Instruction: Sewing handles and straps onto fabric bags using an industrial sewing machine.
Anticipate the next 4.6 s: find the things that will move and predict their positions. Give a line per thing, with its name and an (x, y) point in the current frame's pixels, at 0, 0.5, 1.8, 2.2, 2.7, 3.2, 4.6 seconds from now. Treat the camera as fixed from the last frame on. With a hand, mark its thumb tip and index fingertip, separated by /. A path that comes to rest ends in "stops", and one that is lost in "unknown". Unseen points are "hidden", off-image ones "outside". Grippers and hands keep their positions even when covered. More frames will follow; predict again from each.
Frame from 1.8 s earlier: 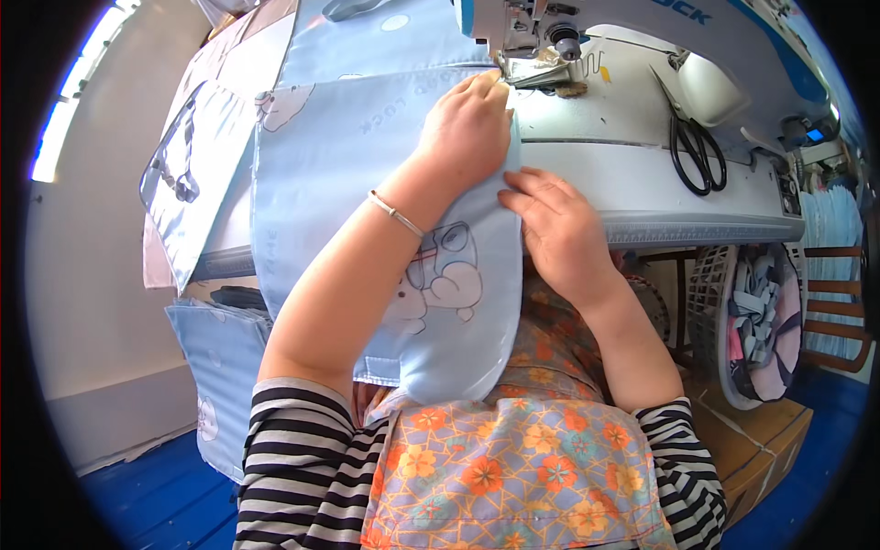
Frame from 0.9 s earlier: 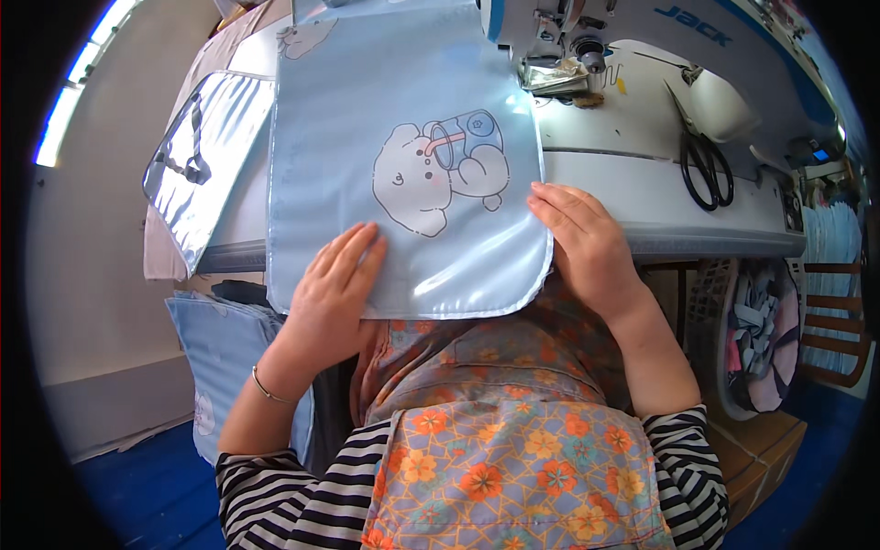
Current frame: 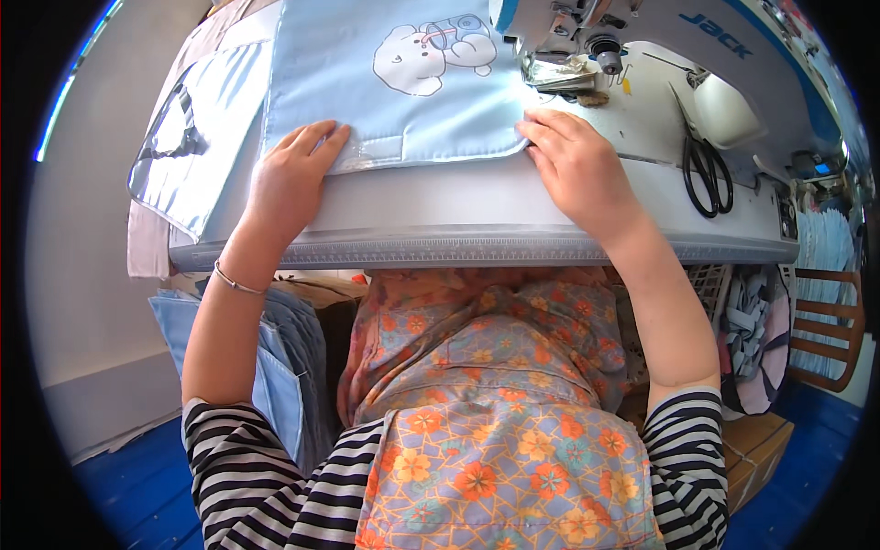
light blue bag panel with puppy-and-drink print: (392, 69) (354, 92) (381, 155) (397, 165) (397, 165) (377, 173) (385, 136)
gray webbing strap: hidden hidden (749, 303) (809, 325) (474, 124) (478, 111) (357, 110)
left hand: (311, 166)/(342, 129) (363, 235)/(377, 194) (402, 131)/(416, 104) (487, 146)/(525, 123) (390, 114)/(407, 121) (457, 112)/(475, 85) (345, 52)/(354, 34)
right hand: (535, 150)/(521, 129) (526, 137)/(517, 107) (741, 287)/(744, 292) (826, 296)/(827, 284) (661, 234)/(657, 230) (527, 98)/(539, 108) (549, 171)/(534, 148)

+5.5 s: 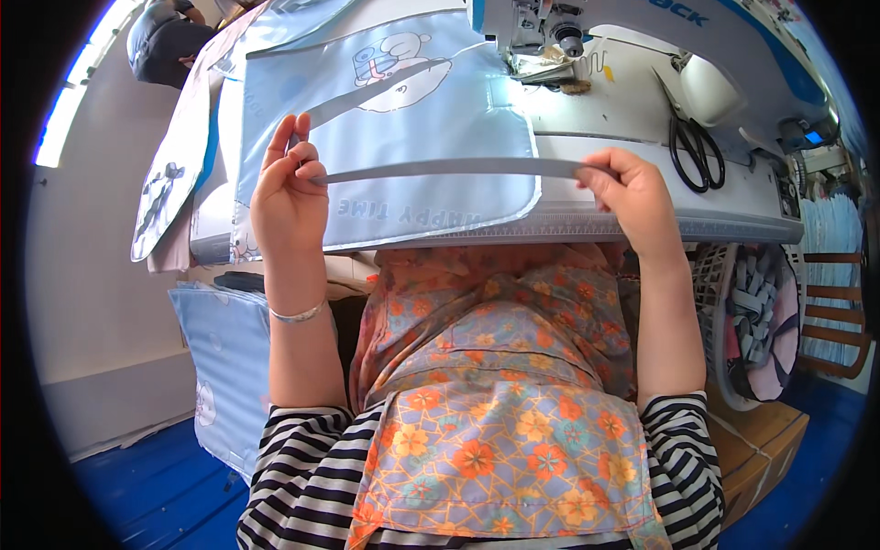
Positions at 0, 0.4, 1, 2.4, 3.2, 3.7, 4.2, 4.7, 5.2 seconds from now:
light blue bag panel with puppy-and-drink print: (385, 131) (385, 131) (378, 129) (367, 69) (348, 118) (382, 161) (398, 172) (367, 178) (371, 133)
gray webbing strap: (323, 176) (329, 137) (312, 143) (325, 44) stops
left hand: (286, 157)/(288, 117) (393, 163)/(402, 128) (499, 191)/(517, 153) (310, 159)/(340, 122) (341, 234)/(362, 192) (458, 273)/(490, 243) (379, 162)/(389, 142) (235, 307)/(233, 290) (259, 325)/(255, 319)
right hand: (577, 176)/(572, 174) (539, 153)/(540, 161) (555, 166)/(532, 149) (539, 121)/(515, 97) (532, 129)/(504, 101) (540, 153)/(515, 127) (536, 174)/(518, 162) (546, 195)/(532, 171) (543, 182)/(522, 164)

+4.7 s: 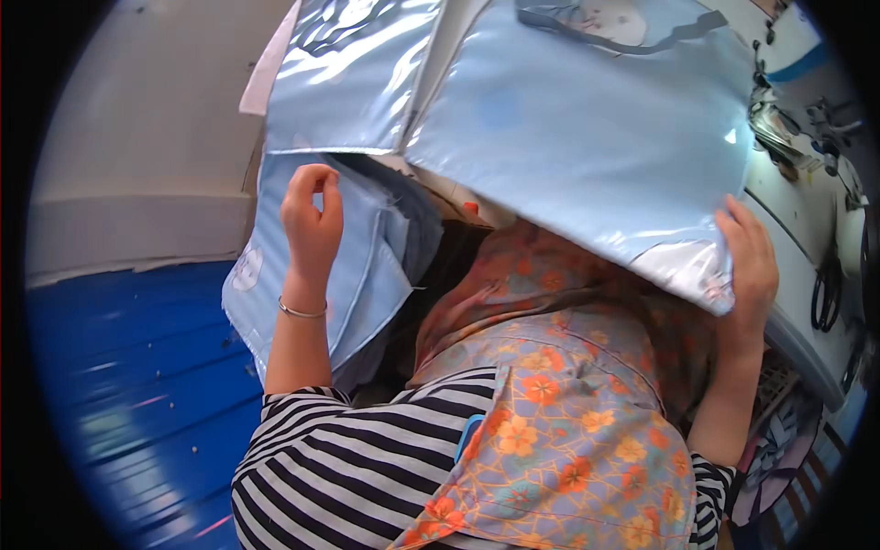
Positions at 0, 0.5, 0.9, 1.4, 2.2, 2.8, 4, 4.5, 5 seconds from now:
light blue bag panel with puppy-and-drink print: (591, 131) (600, 84) (617, 52) outside stops
light blue bag panel with puppy and star print: (337, 268) (343, 272) (381, 255) (547, 178) (576, 193) (576, 185) (590, 139) (594, 141) (598, 139)
shiny light blue bag panel with gray handle: (351, 69) (351, 69) (351, 69) (351, 69) (351, 69) (351, 69) (352, 28) (357, 36) (343, 37)
shiny light blue bag panel with gray handle: (282, 186) (282, 186) (282, 186) (282, 186) (282, 186) (282, 186) (320, 169) (299, 185) (199, 204)
left hand: (333, 187)/(340, 169) (353, 218)/(353, 209) (384, 109)/(390, 101) (720, 129)/(714, 124) (719, 133)/(722, 124) (714, 137)/(723, 125) (289, 120)/(273, 95) (269, 136)/(269, 135) (212, 121)/(209, 115)
right hand: (721, 247)/(722, 218) (720, 231)/(716, 204) (728, 204)/(722, 185) (736, 163)/(731, 140) (680, 265)/(676, 235) (704, 257)/(699, 229) (714, 272)/(718, 241) (719, 275)/(728, 240) (720, 279)/(729, 246)

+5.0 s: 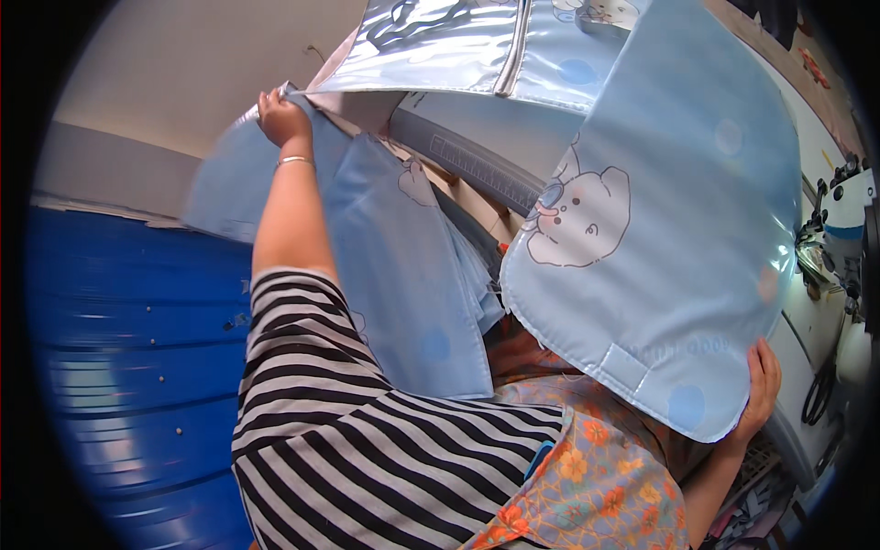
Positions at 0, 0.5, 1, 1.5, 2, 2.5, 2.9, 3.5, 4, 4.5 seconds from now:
light blue bag panel with puppy and star print: (667, 227) (672, 220) (673, 208) (701, 225) (718, 248) (726, 217) (740, 185) (733, 146) (719, 182) (702, 225)
shiny light blue bag panel with gray handle: (433, 48) (481, 19) (470, 16) outside outside outside outside outside outside hidden
shiny light blue bag panel with gray handle: (241, 179) (207, 26) (328, 85) (322, 114) (322, 114) (322, 114) (322, 114) (322, 114) hidden hidden
left hand: (275, 97)/(273, 89) outside (349, 72)/(350, 56) (657, 252)/(698, 190) (601, 348)/(652, 328) (626, 308)/(674, 291) (661, 248)/(696, 232) (669, 189)/(704, 176) (689, 320)/(717, 299) (734, 240)/(756, 209)
right hand: (740, 374)/(754, 348) (743, 385)/(756, 359) (742, 380)/(753, 359) (736, 375)/(748, 354) (768, 349)/(769, 321) (774, 312)/(775, 289) (771, 313)/(772, 291) (769, 287)/(777, 260) (770, 288)/(782, 258) (775, 330)/(784, 313)

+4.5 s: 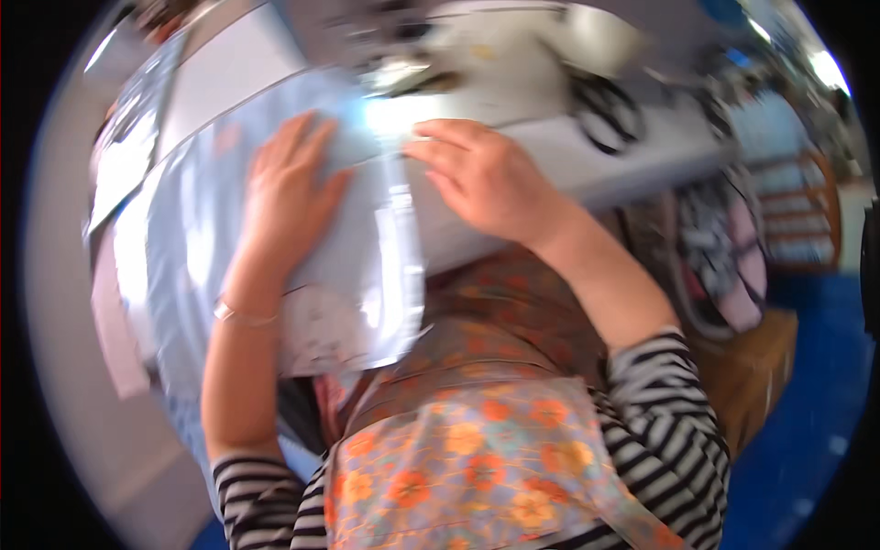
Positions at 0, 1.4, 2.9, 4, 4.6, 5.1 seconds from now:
light blue bag panel with puppy and star print: (268, 227) (312, 300) (256, 239) (242, 188) stops
gray webbing strap: hidden (676, 345) (206, 235) (237, 282) (196, 253) (175, 244)
left hand: (337, 170)/(329, 125) (533, 299)/(538, 260) (365, 136)/(375, 103) (273, 280)/(277, 224) (192, 212)/(195, 175) (381, 178)/(389, 147)
right hand: (453, 163)/(436, 146) (592, 275)/(597, 252) (411, 114)/(392, 105) (372, 270)/(339, 220) (466, 131)/(460, 128) (401, 127)/(415, 122)

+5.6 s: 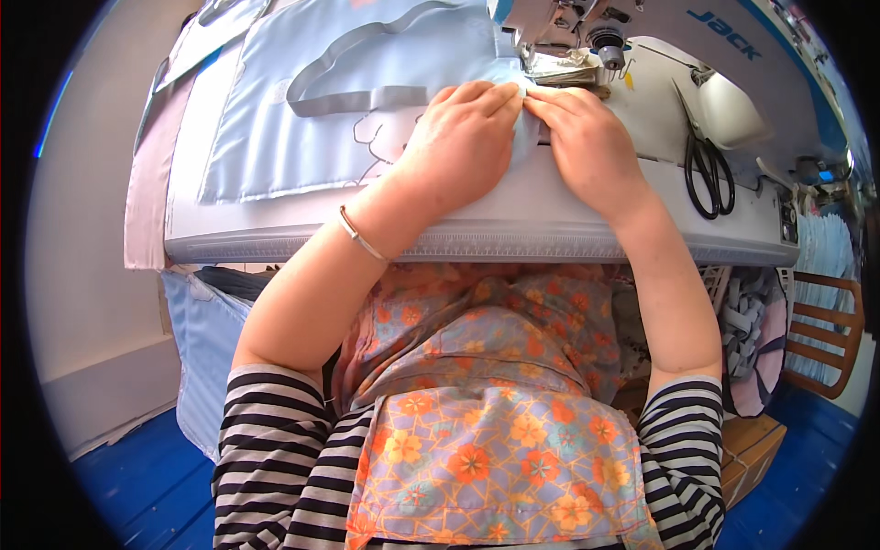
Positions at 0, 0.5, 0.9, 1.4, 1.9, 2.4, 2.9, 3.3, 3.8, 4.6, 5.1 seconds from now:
light blue bag panel with puppy and star print: (364, 89) (370, 70) (361, 84) (348, 137) (353, 152) (372, 167) (383, 141) (390, 100) (402, 93) (376, 34) (376, 34)
light blue bag panel with puppy-and-drink print: (209, 344) (209, 344) (209, 344) (209, 344) (209, 344) (209, 344) (209, 344) (209, 344) (209, 344) (337, 269) (367, 244)
gray webbing strap: (296, 99) (306, 78) (306, 78) (306, 78) (306, 78) (306, 78) (306, 78) (306, 78) hidden hidden hidden
left hand: (501, 130)/(515, 97) (350, 152)/(374, 107) (272, 180)/(302, 144) (377, 279)/(403, 255) (486, 265)/(514, 247) (451, 332)/(477, 308) (486, 271)/(500, 250) (485, 212)/(508, 191) (244, 338)/(254, 319) (457, 108)/(456, 101) (506, 106)/(522, 91)
right hand: (557, 126)/(531, 102) (553, 124)/(528, 98) (542, 126)/(518, 98) (547, 123)/(526, 97) (540, 223)/(509, 203) (540, 185)/(517, 170) (550, 203)/(525, 181) (553, 200)/(529, 176) (555, 109)/(534, 93) (513, 216)/(484, 174) (510, 237)/(484, 218)

